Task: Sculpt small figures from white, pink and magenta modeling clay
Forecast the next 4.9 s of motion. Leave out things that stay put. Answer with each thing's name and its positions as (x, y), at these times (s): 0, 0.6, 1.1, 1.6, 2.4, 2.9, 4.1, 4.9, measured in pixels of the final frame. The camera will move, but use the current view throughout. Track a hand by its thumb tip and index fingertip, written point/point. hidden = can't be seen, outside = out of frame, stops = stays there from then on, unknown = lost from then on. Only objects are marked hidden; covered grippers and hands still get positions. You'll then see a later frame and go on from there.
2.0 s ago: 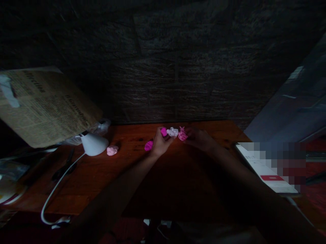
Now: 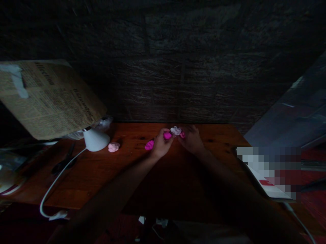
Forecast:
magenta clay piece: (168, 136) (167, 136) (168, 136) (167, 135) (163, 134) (175, 141) (174, 147) (178, 149)
left hand: (173, 136)/(170, 132) (174, 137)/(170, 132) (174, 137)/(170, 132) (174, 136)/(170, 131) (171, 134)/(168, 130) (180, 145)/(180, 134) (177, 137)/(173, 153) (178, 140)/(176, 155)
right hand: (177, 135)/(177, 129) (177, 136)/(176, 129) (177, 134)/(176, 129) (177, 135)/(176, 129) (187, 130)/(187, 129) (180, 144)/(177, 144) (173, 141)/(180, 157) (174, 148)/(178, 156)

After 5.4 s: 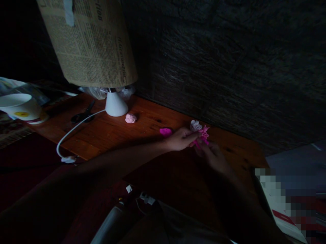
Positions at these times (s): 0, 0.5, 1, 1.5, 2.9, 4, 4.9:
left hand: (202, 134)/(192, 146) (202, 133)/(195, 148) (204, 137)/(193, 149) (207, 139)/(190, 151) (205, 132)/(195, 147) (201, 132)/(195, 146) (202, 131)/(194, 144)
right hand: (197, 140)/(198, 153) (196, 141)/(200, 154) (204, 133)/(199, 151) (203, 134)/(195, 151) (199, 137)/(199, 152) (202, 136)/(197, 154) (201, 134)/(199, 147)

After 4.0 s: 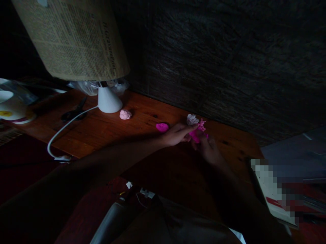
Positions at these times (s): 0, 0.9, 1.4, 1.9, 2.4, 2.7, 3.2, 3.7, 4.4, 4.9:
left hand: (198, 125)/(191, 140) (198, 125)/(191, 138) (196, 128)/(190, 138) (199, 126)/(191, 142) (200, 132)/(190, 147) (203, 135)/(193, 145) (203, 140)/(194, 147) (203, 136)/(195, 149) (200, 133)/(191, 145) (198, 128)/(193, 138)
right hand: (198, 129)/(194, 148) (197, 127)/(195, 141) (193, 131)/(196, 147) (200, 125)/(196, 143) (197, 127)/(196, 141) (201, 125)/(198, 139) (196, 130)/(190, 143) (204, 124)/(192, 140) (198, 127)/(197, 143) (197, 127)/(197, 140)

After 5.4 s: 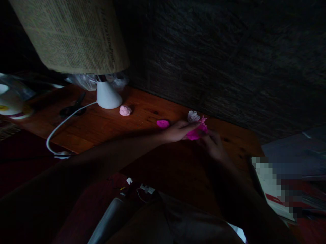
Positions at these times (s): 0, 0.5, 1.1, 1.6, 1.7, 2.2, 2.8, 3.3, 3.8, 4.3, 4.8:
magenta clay piece: (196, 133) (195, 131) (199, 129) (201, 130) (201, 130) (200, 128) (201, 126) (199, 126) (197, 128) (197, 135) (196, 135)
left hand: (202, 121)/(193, 136) (201, 120)/(193, 132) (196, 124)/(188, 134) (202, 125)/(197, 135) (204, 126)/(200, 134) (201, 125)/(200, 131) (202, 125)/(191, 136) (202, 125)/(188, 136) (200, 122)/(191, 135) (199, 128)/(194, 139) (201, 124)/(192, 134)
right hand: (195, 130)/(198, 141) (195, 130)/(199, 141) (195, 129)/(198, 142) (195, 131)/(203, 142) (196, 132)/(204, 142) (196, 131)/(200, 141) (197, 128)/(202, 138) (201, 125)/(202, 137) (199, 124)/(200, 138) (199, 126)/(197, 135) (198, 126)/(199, 137)

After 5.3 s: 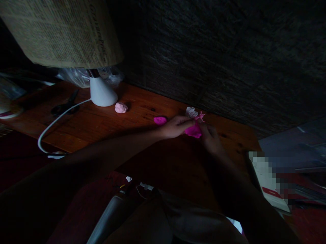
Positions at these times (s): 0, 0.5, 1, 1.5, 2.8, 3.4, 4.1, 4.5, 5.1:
left hand: (196, 122)/(196, 128) (196, 121)/(197, 127) (196, 123)/(199, 126) (195, 123)/(200, 124) (198, 119)/(187, 128) (196, 120)/(188, 130) (198, 117)/(186, 130) (199, 119)/(185, 130) (202, 119)/(187, 134)

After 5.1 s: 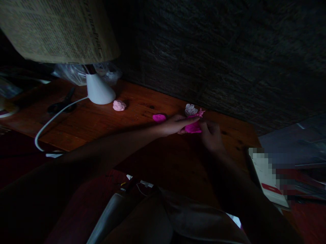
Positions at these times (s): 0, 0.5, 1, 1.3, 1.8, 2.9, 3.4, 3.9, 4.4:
magenta clay piece: (193, 125) (195, 124) (195, 124) (194, 124) (192, 125) (191, 120) (190, 116) (193, 118) (194, 116)
left hand: (201, 116)/(187, 131) (200, 122)/(190, 132) (198, 122)/(191, 133) (199, 119)/(191, 134) (198, 122)/(189, 131) (197, 123)/(192, 128) (195, 113)/(192, 126) (196, 114)/(192, 129) (196, 114)/(185, 132)

